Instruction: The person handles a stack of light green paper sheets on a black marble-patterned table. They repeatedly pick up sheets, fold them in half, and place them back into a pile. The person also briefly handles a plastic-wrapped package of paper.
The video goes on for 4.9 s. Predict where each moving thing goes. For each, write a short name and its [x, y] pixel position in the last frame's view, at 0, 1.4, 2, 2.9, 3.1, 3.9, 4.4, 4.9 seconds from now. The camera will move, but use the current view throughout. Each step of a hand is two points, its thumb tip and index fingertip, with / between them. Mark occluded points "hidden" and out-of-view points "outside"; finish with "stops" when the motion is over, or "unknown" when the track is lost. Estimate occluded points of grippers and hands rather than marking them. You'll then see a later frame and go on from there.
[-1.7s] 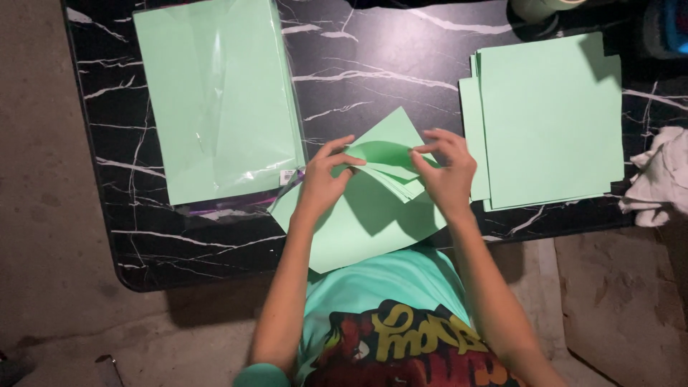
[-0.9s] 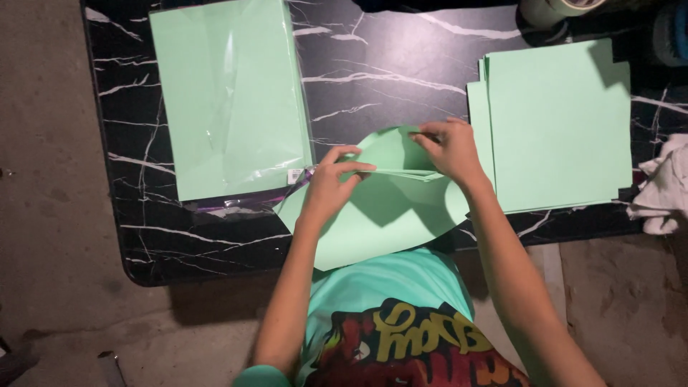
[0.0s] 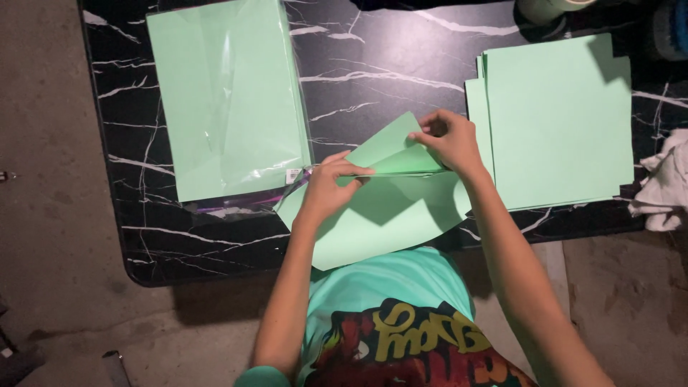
right hand: [413, 136]/[422, 128] [414, 141]/[410, 127] [410, 163]/[410, 158] [413, 140]/[409, 132] [412, 141]/[407, 125] [415, 134]/[420, 115] [405, 134]/[414, 129] [415, 154]/[409, 139]

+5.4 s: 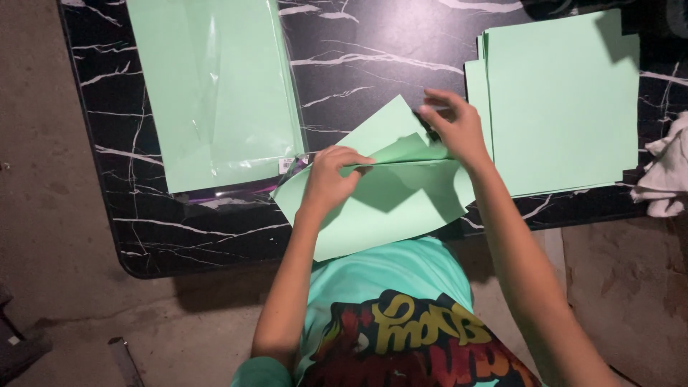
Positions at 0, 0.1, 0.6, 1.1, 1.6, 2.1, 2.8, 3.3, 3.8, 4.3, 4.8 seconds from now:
stack of light green paper sheets: [374, 191] [374, 192] [375, 191] [372, 193] [373, 190] [373, 188] [378, 164] [409, 141] [414, 102] [413, 92] [448, 81]
left hand: [362, 171]/[370, 161] [360, 173]/[372, 162] [366, 172]/[372, 162] [359, 171]/[370, 162] [365, 167]/[372, 159] [358, 168]/[365, 154] [339, 156]/[342, 131] [361, 168]/[359, 167] [351, 145]/[333, 119] [338, 103]/[330, 83] [366, 109]/[364, 98]
right hand: [422, 110]/[427, 92] [409, 109]/[421, 88] [412, 119]/[413, 112] [420, 147]/[420, 138] [412, 116]/[417, 100] [399, 131]/[404, 123] [491, 148]/[501, 103] [470, 132]/[522, 25] [460, 130]/[493, 70] [443, 116]/[449, 97] [429, 123]/[437, 111]

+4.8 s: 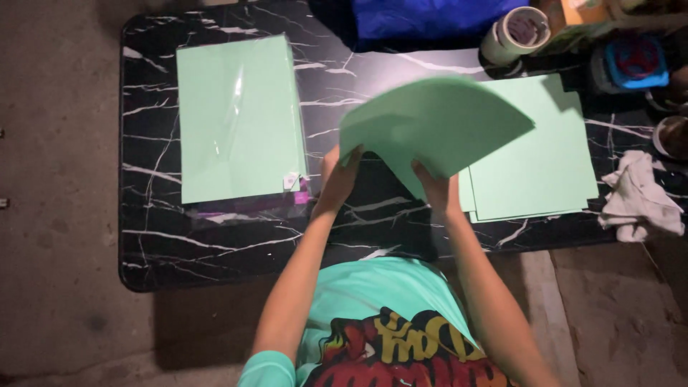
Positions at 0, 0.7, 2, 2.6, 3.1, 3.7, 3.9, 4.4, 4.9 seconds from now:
stack of light green paper sheets: [425, 129] [421, 130] [410, 141] [409, 127] [398, 104] [389, 107] [385, 113] [381, 114] [378, 115]
left hand: [362, 148]/[361, 142] [364, 160]/[358, 147] [323, 97]/[314, 82] [356, 121]/[347, 115] [359, 120]/[352, 103] [351, 132]/[350, 131] [350, 150]/[344, 146] [356, 160]/[353, 153] [345, 179]/[352, 185]
right hand: [413, 162]/[420, 155] [421, 172]/[422, 172] [509, 116]/[490, 115] [493, 105]/[478, 118] [455, 104]/[469, 88] [414, 127]/[415, 128] [407, 145]/[413, 142] [393, 161]/[395, 154] [422, 170]/[412, 163]

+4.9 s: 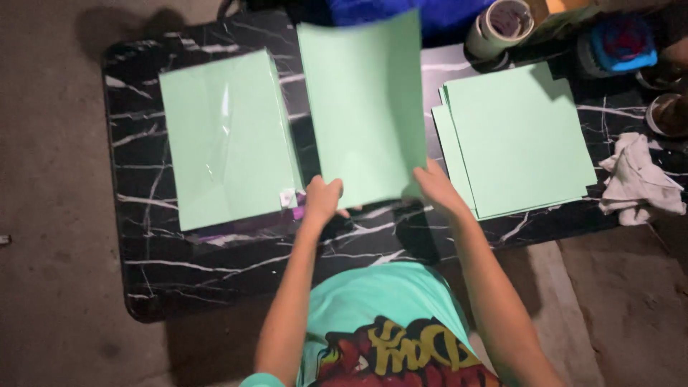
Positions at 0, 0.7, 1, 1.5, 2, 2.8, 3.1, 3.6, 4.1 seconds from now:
stack of light green paper sheets: [365, 113] [394, 172] [442, 189] [468, 159] [401, 187] [391, 160] [373, 161] [377, 151] [423, 151]
left hand: [338, 182]/[346, 187] [346, 203]/[345, 171] [374, 207]/[386, 173] [398, 181]/[421, 144] [356, 228]/[345, 218] [366, 196]/[350, 196] [368, 191]/[358, 189] [359, 200]/[336, 201] [339, 182]/[327, 180]
right hand: [416, 166]/[405, 159] [429, 240]/[425, 214] [497, 224]/[495, 214] [530, 128]/[518, 118] [457, 137]/[451, 133] [453, 138]/[452, 132] [440, 149]/[437, 143] [444, 154]/[442, 138] [518, 100]/[476, 106]

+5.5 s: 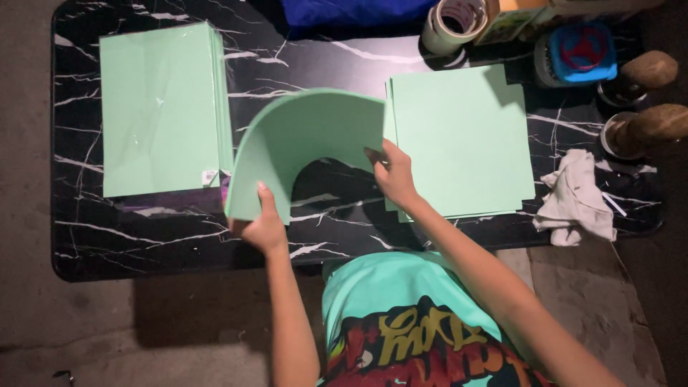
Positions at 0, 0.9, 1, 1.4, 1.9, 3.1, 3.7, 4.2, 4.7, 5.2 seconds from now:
stack of light green paper sheets: [299, 134] [466, 140] [465, 142] [467, 139] [466, 137] [457, 138] [457, 139] [458, 139] [455, 140] [454, 134]
left hand: [261, 184]/[241, 184] [390, 148]/[391, 150] [394, 146]/[391, 151] [397, 150]/[392, 157] [394, 148]/[389, 154] [389, 155]/[372, 163] [388, 158]/[371, 165] [384, 156]/[370, 163] [379, 154]/[373, 159] [361, 177]/[357, 171]
right hand: [372, 155]/[369, 138] [528, 160]/[521, 150] [525, 161]/[518, 151] [525, 159]/[519, 150] [519, 156]/[514, 148] [515, 156]/[522, 144] [514, 158]/[520, 144] [518, 161]/[522, 150] [530, 158]/[521, 150] [532, 180]/[537, 165]

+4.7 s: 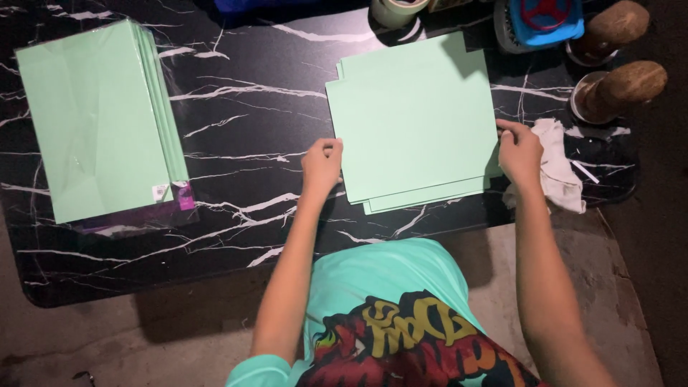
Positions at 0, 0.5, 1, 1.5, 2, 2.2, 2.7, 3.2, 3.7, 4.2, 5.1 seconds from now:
light green paper sheet: hidden hidden hidden hidden hidden hidden hidden [131, 227] [19, 333] [267, 155] [230, 143]
left hand: [340, 141]/[337, 144] [327, 164]/[325, 155] [223, 196]/[244, 180] [139, 209]/[142, 200] [158, 191]/[163, 183] [156, 195]/[145, 187] [157, 205]/[157, 196] [150, 232]/[147, 228] outside/[12, 370] [139, 221]/[118, 194] outside
right hand: [508, 132]/[500, 122] [508, 157]/[514, 141] [370, 180]/[381, 164] [305, 207]/[308, 193] [297, 220]/[298, 209] [298, 221]/[299, 209] [295, 226]/[295, 216] [297, 226]/[296, 215] [184, 266]/[177, 211] [316, 162]/[337, 150] [220, 230]/[220, 216]

